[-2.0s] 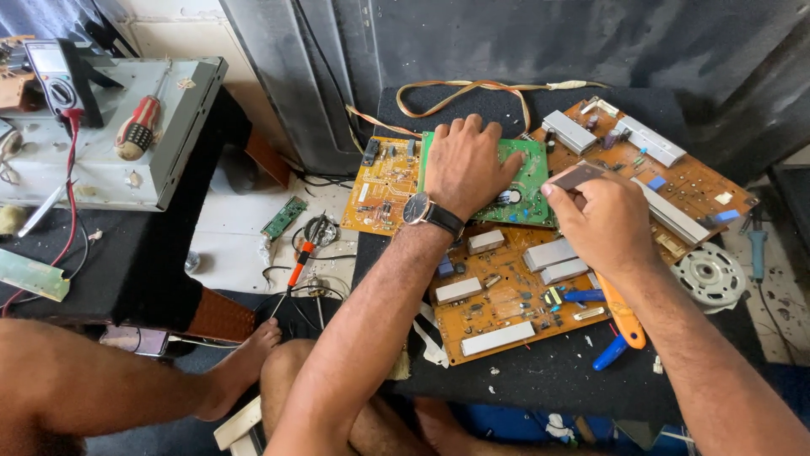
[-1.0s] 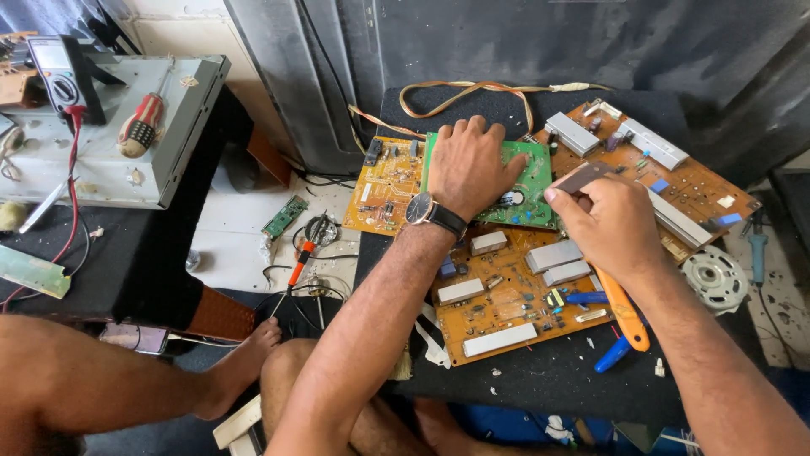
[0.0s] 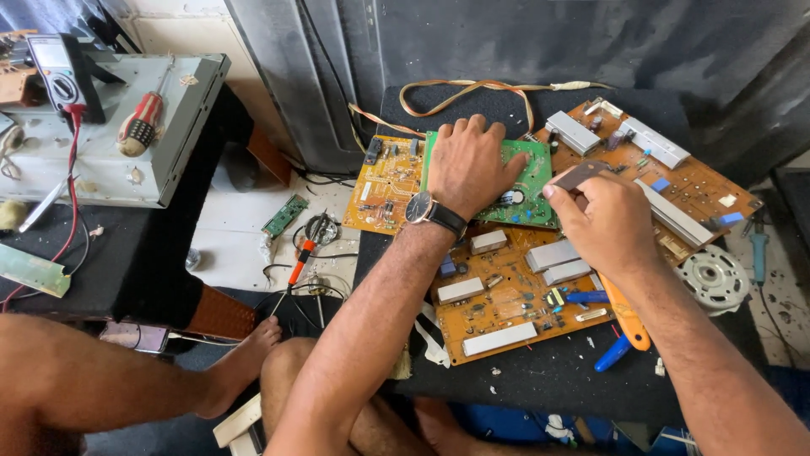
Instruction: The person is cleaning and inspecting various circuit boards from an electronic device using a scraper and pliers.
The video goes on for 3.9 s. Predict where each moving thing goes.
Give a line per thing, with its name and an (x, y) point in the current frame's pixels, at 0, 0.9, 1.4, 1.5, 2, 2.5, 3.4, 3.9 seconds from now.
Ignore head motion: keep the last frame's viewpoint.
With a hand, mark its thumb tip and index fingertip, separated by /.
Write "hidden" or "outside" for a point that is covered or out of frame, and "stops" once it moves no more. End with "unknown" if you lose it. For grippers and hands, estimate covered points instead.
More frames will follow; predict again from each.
green circuit board: (497, 180) (497, 181) (494, 180) (495, 180) (496, 181) (495, 180) (495, 179) (481, 185)
flat metal scraper blade: (575, 177) (576, 177) (572, 179) (574, 179) (576, 177) (575, 174) (577, 176) (647, 159)
left hand: (527, 156)/(493, 142) (526, 156)/(492, 143) (525, 156)/(491, 143) (524, 156)/(490, 144) (525, 157)/(492, 145) (524, 158)/(491, 143) (524, 156)/(491, 142) (512, 168)/(485, 149)
right hand: (557, 189)/(554, 187) (555, 189)/(558, 192) (554, 191)/(558, 193) (553, 195)/(560, 200) (554, 187)/(560, 194) (554, 185)/(561, 195) (555, 187)/(558, 193) (598, 172)/(597, 166)

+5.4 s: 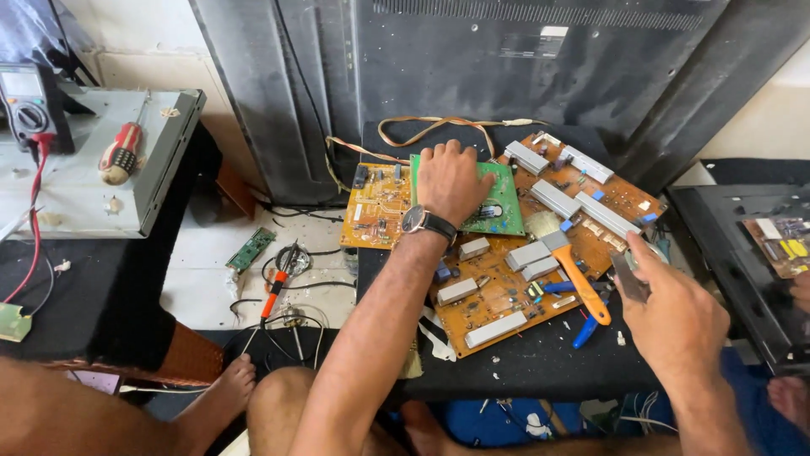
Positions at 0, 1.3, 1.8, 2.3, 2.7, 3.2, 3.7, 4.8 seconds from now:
flat metal scraper blade: (628, 276) hidden (608, 314) (608, 314) (608, 314) (646, 318) (624, 256) (525, 175)
orange-handled paintbrush: (567, 263) (552, 246) (587, 226) (589, 221) (586, 260) (578, 241) stops
left hand: (491, 174)/(465, 164) (502, 158)/(488, 152) (504, 157)/(490, 153) (503, 164)/(488, 158) (501, 167)/(489, 159) (499, 167)/(486, 160) (499, 168)/(489, 159) (475, 157)/(461, 152)
right hand: (629, 284)/(636, 234) (573, 265)/(571, 239) (609, 243)/(609, 219) (614, 239)/(626, 212) (621, 305)/(636, 298) (647, 333)/(659, 273) (623, 277)/(632, 244) (526, 183)/(527, 181)

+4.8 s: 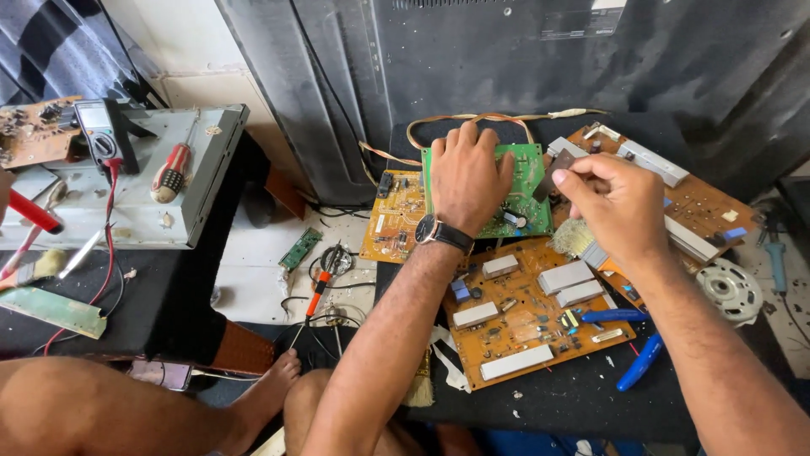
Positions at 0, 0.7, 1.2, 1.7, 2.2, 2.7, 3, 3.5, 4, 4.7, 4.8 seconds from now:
flat metal scraper blade: (554, 175) (575, 187) (576, 191) (573, 195) (571, 198) stops
left hand: (505, 151)/(489, 147) (504, 155)/(487, 149) (503, 157)/(485, 152) (499, 164)/(479, 160) (500, 166)/(477, 164) stops
right hand: (562, 182)/(564, 179) (563, 201)/(563, 203) (556, 199)/(556, 192) (551, 200)/(553, 198) (551, 203)/(553, 203) (550, 202)/(552, 205) (549, 206)/(553, 209) (551, 204)/(554, 202) (551, 203)/(553, 203) (553, 201)/(554, 201) (550, 206)/(553, 210)

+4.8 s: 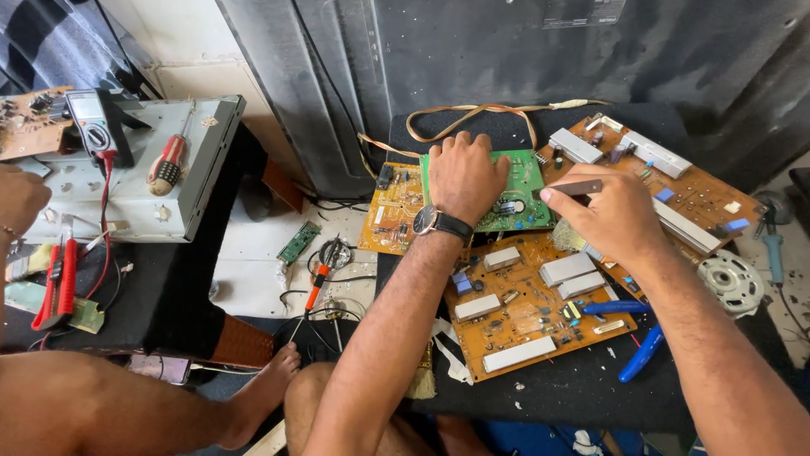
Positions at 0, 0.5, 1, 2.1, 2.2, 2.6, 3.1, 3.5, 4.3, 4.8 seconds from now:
green circuit board: (491, 191) (490, 192) (493, 195) (473, 199) (473, 198) (475, 199) (471, 197) stops
right hand: (552, 194)/(556, 198) (553, 195)/(556, 198) (556, 194)/(557, 194) (555, 200)/(551, 217) (558, 193)/(553, 213) (556, 194)/(553, 213) (558, 190)/(555, 207) (551, 200)/(548, 215) (557, 193)/(565, 219) (562, 193)/(574, 219)

